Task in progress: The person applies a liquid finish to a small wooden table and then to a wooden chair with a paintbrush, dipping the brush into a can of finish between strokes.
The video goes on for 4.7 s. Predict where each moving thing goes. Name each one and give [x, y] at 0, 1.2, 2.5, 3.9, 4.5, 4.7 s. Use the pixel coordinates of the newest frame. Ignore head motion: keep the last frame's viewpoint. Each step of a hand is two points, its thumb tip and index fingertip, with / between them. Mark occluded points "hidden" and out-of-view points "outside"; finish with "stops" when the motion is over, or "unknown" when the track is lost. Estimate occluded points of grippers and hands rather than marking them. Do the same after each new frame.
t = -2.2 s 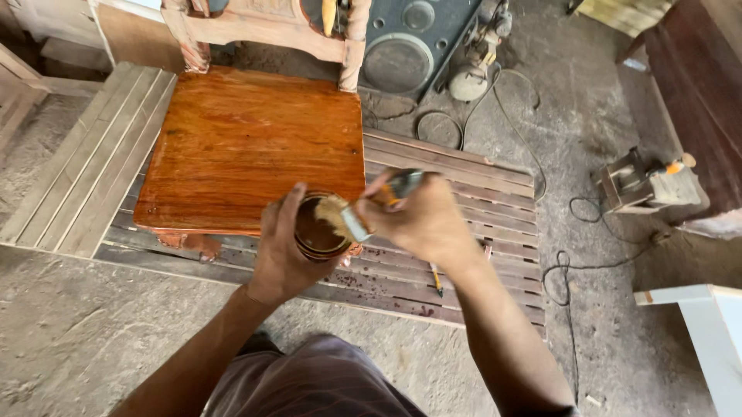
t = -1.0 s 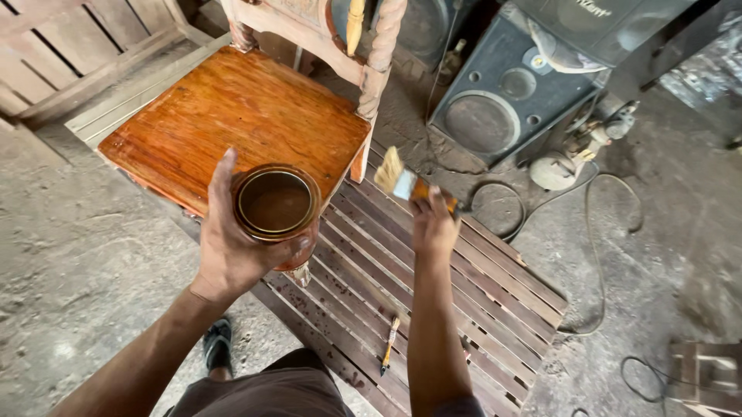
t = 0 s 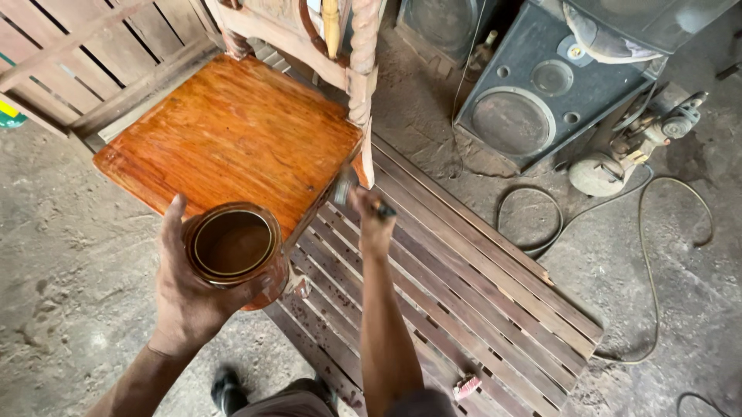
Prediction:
open orange can of wood finish: [235, 249] [251, 234] [131, 327] [144, 388] [176, 395] [182, 392]
wide paintbrush with orange and black handle: [356, 197] [381, 170] [283, 275] [340, 339] [303, 272] [319, 244]
left hand: [266, 280]/[173, 200] [278, 266]/[194, 183] [181, 347]/[46, 290] [194, 405]/[80, 363] [220, 414]/[92, 371] [226, 408]/[103, 365]
right hand: [364, 185]/[360, 194] [384, 171]/[378, 176] [290, 278]/[290, 274] [357, 340]/[359, 327] [319, 273]/[317, 269] [329, 247]/[328, 241]

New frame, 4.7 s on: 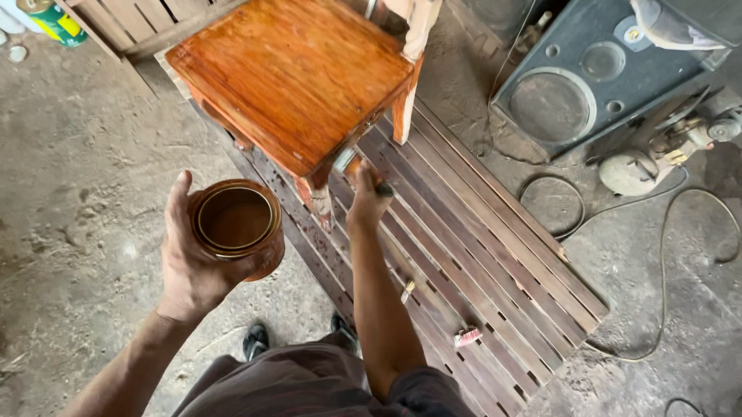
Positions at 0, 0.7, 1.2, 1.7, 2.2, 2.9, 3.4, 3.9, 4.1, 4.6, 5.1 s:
open orange can of wood finish: [236, 225] [246, 227] [246, 227] [252, 226] [246, 225] [191, 221] [161, 228] [161, 245] [151, 249] [201, 266] [207, 267]
wide paintbrush with orange and black handle: [355, 168] [357, 169] [385, 146] [350, 189] [338, 175] [314, 200] [325, 197] [293, 188] [292, 209] [233, 264] [244, 258]
left hand: [268, 254]/[180, 176] [274, 255]/[187, 179] [279, 258]/[190, 179] [285, 254]/[193, 180] [275, 256]/[191, 181] [222, 251]/[132, 170] [189, 257]/[105, 178] [189, 275]/[109, 196] [184, 277]/[100, 205] [231, 292]/[170, 226] [239, 298]/[179, 230]
right hand: [363, 171]/[363, 168] [367, 168]/[367, 175] [391, 148]/[390, 155] [365, 180]/[358, 181] [340, 186]/[336, 186] [302, 211]/[306, 212] [339, 196]/[338, 198] [292, 215]/[291, 204] [288, 225]/[282, 212] [230, 253]/[237, 248] [244, 254]/[250, 250]

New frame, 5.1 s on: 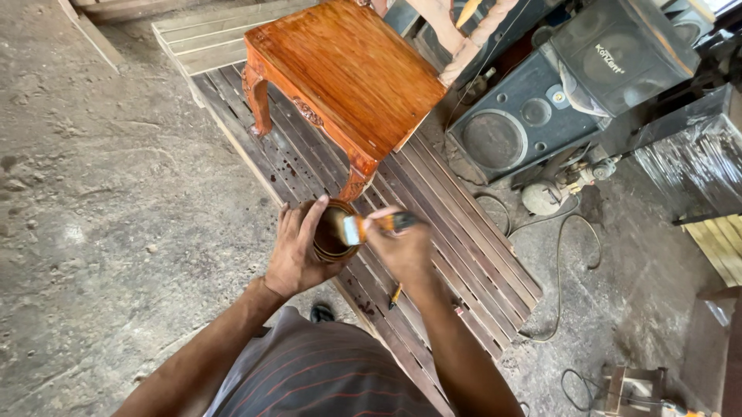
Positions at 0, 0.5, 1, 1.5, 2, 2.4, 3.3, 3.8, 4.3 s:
open orange can of wood finish: [333, 233] [345, 212] [365, 204] [370, 205] [379, 206] [376, 210] [398, 207] [420, 185] [412, 177]
wide paintbrush with orange and black handle: [365, 227] [415, 240] [375, 208] [368, 212] [357, 226] [367, 220] [359, 216] [358, 235] [372, 196]
left hand: [348, 263]/[323, 197] [356, 243]/[329, 174] [377, 233]/[348, 157] [380, 233]/[355, 159] [390, 234]/[358, 166] [386, 235]/[355, 172] [407, 233]/[383, 175] [428, 208]/[402, 153] [419, 206]/[399, 146]
right hand: [366, 224]/[372, 221] [437, 242]/[439, 237] [388, 209]/[385, 210] [377, 214]/[374, 213] [363, 223]/[363, 224] [377, 224]/[376, 221] [362, 216]/[362, 216] [363, 229]/[364, 229] [373, 190]/[372, 193]

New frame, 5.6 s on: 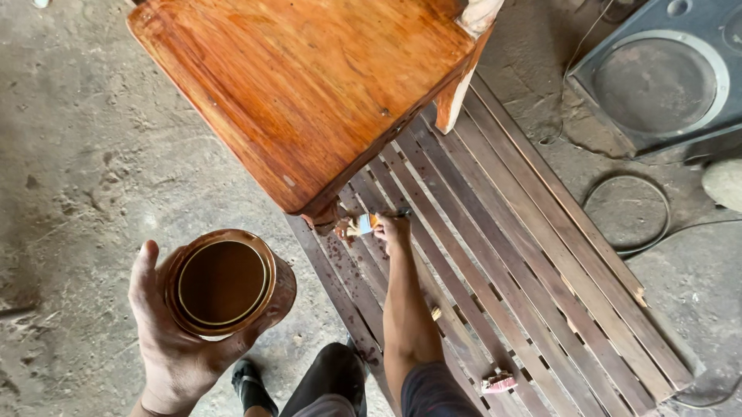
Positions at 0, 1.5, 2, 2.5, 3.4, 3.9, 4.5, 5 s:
open orange can of wood finish: [226, 285] [269, 73] [387, 23] [421, 34] [445, 51] [446, 51] [426, 39] [327, 41]
wide paintbrush with orange and black handle: [372, 222] [495, 152] [456, 129] [447, 125] [455, 143] [440, 160] [436, 174] [469, 109]
left hand: [266, 327]/[148, 247] [289, 146]/outside [390, 104]/outside [414, 103]/outside [431, 116]/outside [436, 115]/outside [416, 106]/outside [330, 98]/outside
right hand: [376, 213]/[378, 215] [514, 157]/[512, 158] [472, 129]/[472, 131] [462, 138]/[460, 138] [468, 151]/[465, 149] [447, 159]/[444, 160] [443, 170]/[441, 172] [474, 122]/[474, 116]

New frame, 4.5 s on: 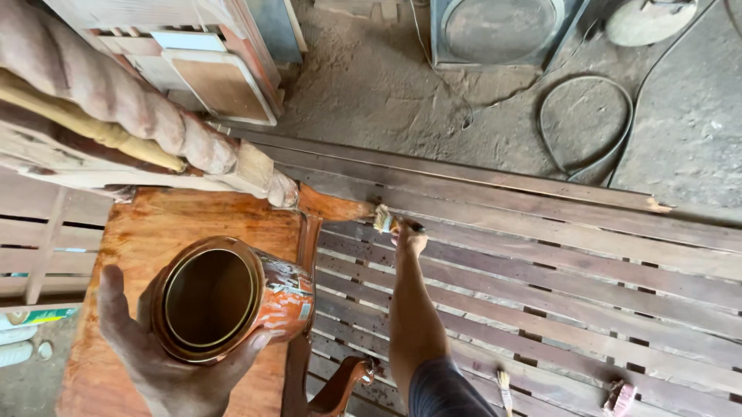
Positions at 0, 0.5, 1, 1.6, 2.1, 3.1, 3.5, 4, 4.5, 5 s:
open orange can of wood finish: [225, 300] [168, 362] outside outside outside [36, 392] [62, 374] [9, 371] outside outside
wide paintbrush with orange and black handle: [394, 224] [340, 224] [247, 334] outside outside [1, 406] outside outside outside outside
left hand: [269, 334]/[109, 279] [207, 390]/[46, 352] outside outside outside outside/[1, 358] outside/[38, 342] [28, 410]/outside outside outside
right hand: [396, 217]/[397, 218] [352, 231]/[349, 223] [260, 347]/[246, 344] outside outside outside outside outside outside outside

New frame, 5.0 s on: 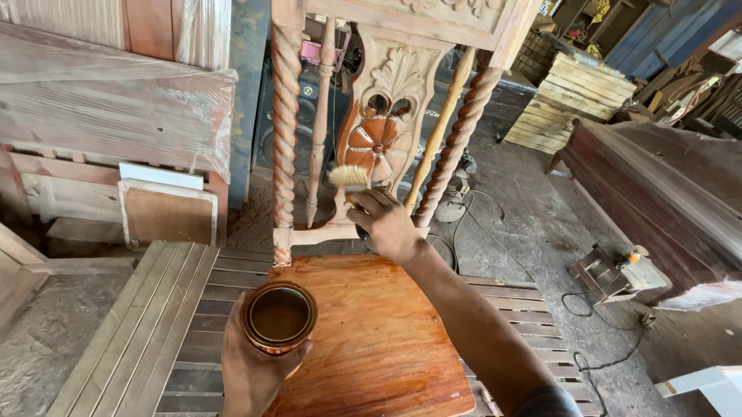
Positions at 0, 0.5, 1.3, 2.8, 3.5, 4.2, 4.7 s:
open orange can of wood finish: [278, 317] [272, 345] [278, 354] [208, 373] [206, 377] [224, 367] [227, 372]
wide paintbrush with orange and black handle: [355, 197] [342, 249] [348, 241] [287, 278] [293, 265] [304, 267] [305, 263]
left hand: [307, 343]/[239, 294] [303, 368]/[249, 317] [309, 379]/[257, 331] [252, 392]/[182, 354] [246, 396]/[175, 363] [262, 385]/[196, 347] [269, 388]/[216, 349]
right hand: [363, 204]/[350, 200] [344, 265]/[340, 262] [346, 271]/[338, 263] [276, 299]/[271, 290] [303, 281]/[298, 277] [321, 262]/[321, 261] [324, 259]/[323, 259]

